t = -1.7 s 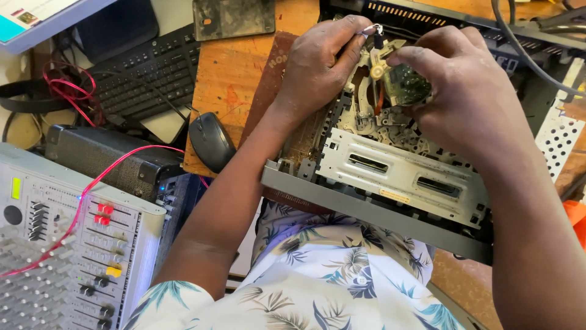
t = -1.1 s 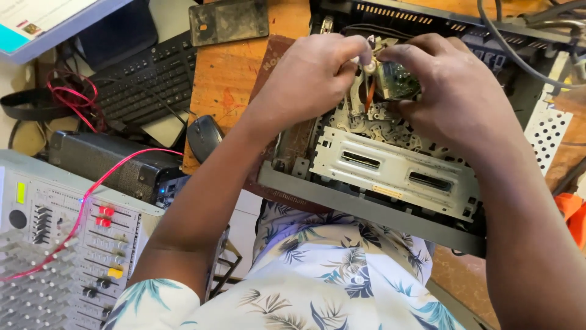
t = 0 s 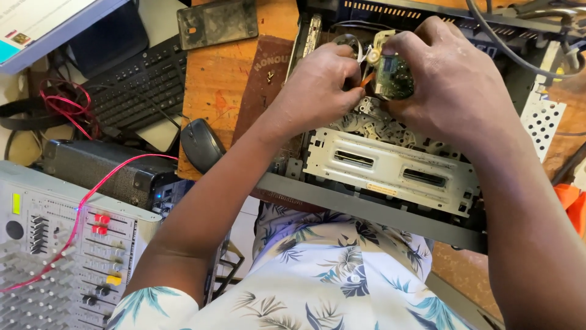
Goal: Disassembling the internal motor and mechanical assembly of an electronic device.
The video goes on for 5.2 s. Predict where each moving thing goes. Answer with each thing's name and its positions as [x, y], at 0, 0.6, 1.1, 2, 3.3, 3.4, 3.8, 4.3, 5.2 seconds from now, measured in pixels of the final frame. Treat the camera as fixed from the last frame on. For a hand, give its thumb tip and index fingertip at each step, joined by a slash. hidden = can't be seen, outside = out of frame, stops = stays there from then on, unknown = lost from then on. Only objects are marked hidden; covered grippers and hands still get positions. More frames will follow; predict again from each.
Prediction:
round video head drum motor with green circuit board: [394, 75] [397, 75] [393, 69] [372, 78] [376, 76] [373, 67] [374, 70] [382, 78] [383, 74]
left hand: [365, 88]/[348, 96] [358, 80]/[350, 86] [355, 74]/[351, 71] [352, 54]/[364, 24] [381, 95]/[386, 48] [375, 90]/[377, 34] [388, 93]/[380, 39] [383, 100]/[393, 46] [397, 96]/[381, 55]
right hand: [389, 103]/[390, 44] [440, 103]/[384, 44] [389, 99]/[391, 42] [375, 117]/[369, 48] [448, 28]/[437, 20] [450, 26]/[437, 22] [444, 32]/[434, 28] [442, 33]/[433, 31] [447, 39]/[434, 33]

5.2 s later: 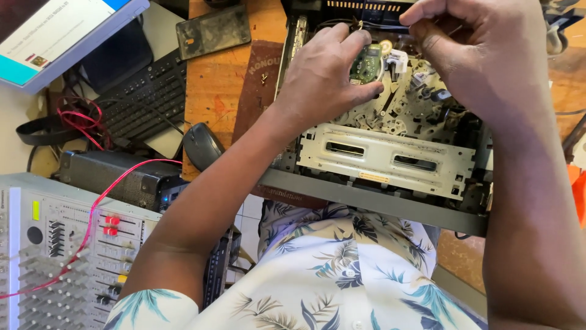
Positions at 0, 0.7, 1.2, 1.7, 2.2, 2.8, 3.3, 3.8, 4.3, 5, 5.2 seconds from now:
round video head drum motor with green circuit board: [365, 65] [359, 55] [368, 70] [368, 67] [366, 71] [368, 71] [366, 71] [361, 74] stops
left hand: [382, 86]/[364, 48] [380, 68]/[355, 41] [390, 84]/[359, 62] [389, 84]/[364, 55] [381, 93]/[365, 48] [381, 90]/[364, 55] [382, 92]/[361, 48] [308, 70]/[325, 27] [320, 58]/[324, 61] [311, 62]/[317, 68] [319, 58]/[324, 62]

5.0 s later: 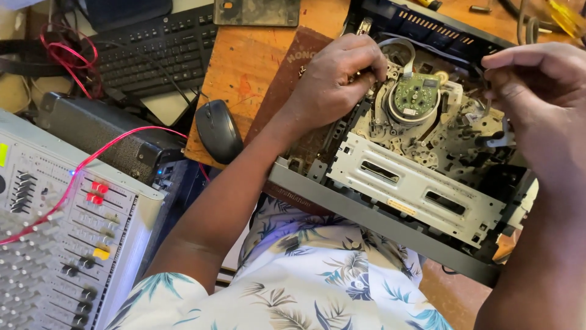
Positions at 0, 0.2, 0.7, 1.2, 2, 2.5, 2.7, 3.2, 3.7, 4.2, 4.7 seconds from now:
left hand: [371, 73]/[378, 82] [382, 71]/[386, 77] [386, 73]/[388, 76] [386, 72]/[391, 79] [376, 67]/[386, 76] [389, 78]/[395, 76] [385, 77]/[395, 79] [389, 80]/[397, 82] [371, 76]/[388, 73] [382, 72]/[386, 70] [392, 49]/[416, 53]
right hand: [491, 65]/[486, 63] [487, 65]/[485, 63] [485, 68]/[485, 62] [482, 67]/[481, 63] [478, 73]/[477, 67] [480, 72]/[477, 66] [484, 73]/[480, 68] [483, 72]/[480, 67] [483, 73]/[478, 69] [481, 73]/[478, 68] [455, 89]/[441, 69]

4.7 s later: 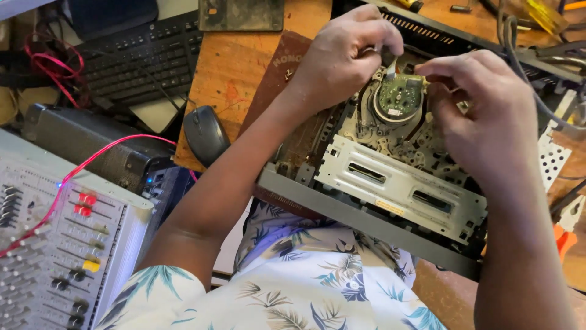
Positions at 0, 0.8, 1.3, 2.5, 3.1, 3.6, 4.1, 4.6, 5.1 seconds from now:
left hand: [372, 51]/[396, 55] [367, 38]/[375, 36] [356, 53]/[379, 40] [376, 63]/[388, 53] [371, 59]/[367, 66] [363, 50]/[360, 62] [367, 42]/[361, 52] [369, 45]/[385, 29] [366, 32]/[367, 35]
right hand: [435, 89]/[420, 70] [425, 70]/[416, 53] [421, 70]/[416, 53] [425, 76]/[423, 60] [425, 76]/[415, 60] [427, 77]/[415, 58] [420, 76]/[412, 57] [417, 75]/[411, 58] [420, 81]/[413, 63]

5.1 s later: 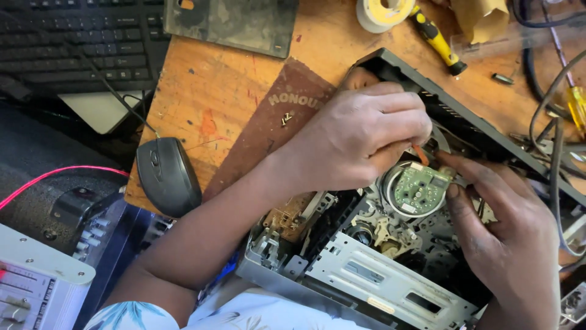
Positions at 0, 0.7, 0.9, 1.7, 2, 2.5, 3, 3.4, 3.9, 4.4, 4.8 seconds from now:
small black component with metal bracket: hidden [422, 151] [431, 155] [429, 162] [417, 164] [403, 158] [407, 176] [415, 177] [400, 177] [399, 175] [406, 172]
left hand: [410, 134]/[412, 144] [415, 134]/[422, 141] [435, 141]/[440, 146] [426, 142]/[433, 148] [425, 154]/[428, 157] [411, 168]/[411, 168] [414, 167]/[413, 179] [407, 169]/[398, 175] [393, 169]/[398, 183] [391, 172]/[406, 181] [404, 178]/[410, 176]
right hand: [450, 188]/[445, 158] [457, 192]/[446, 162] [461, 195]/[445, 161] [461, 202]/[447, 166] [460, 202]/[448, 166] [461, 202]/[449, 166] [462, 205]/[451, 168] [463, 208]/[450, 169] [461, 206]/[449, 168] [462, 207]/[451, 166] [466, 210]/[451, 166]

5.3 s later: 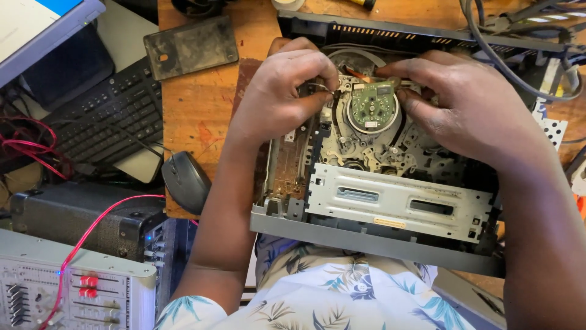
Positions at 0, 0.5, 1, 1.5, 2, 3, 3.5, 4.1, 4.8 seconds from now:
small black component with metal bracket: [335, 93] [338, 93] [338, 91] [334, 88] [329, 91] [316, 94] [355, 91] [362, 92] [364, 96]
left hand: [329, 94]/[331, 92] [335, 94]/[333, 93] [342, 90]/[336, 91] [341, 93]/[334, 90] [318, 87]/[317, 82] [310, 85]/[306, 91] [347, 90]/[334, 104] [357, 99]/[344, 94] [360, 108]/[343, 102]
right hand: [407, 98]/[379, 72] [408, 97]/[379, 73] [406, 96]/[381, 71] [411, 100]/[379, 73] [410, 98]/[379, 74] [408, 95]/[376, 73] [358, 112]/[361, 85] [365, 111]/[370, 86] [368, 107]/[373, 92]

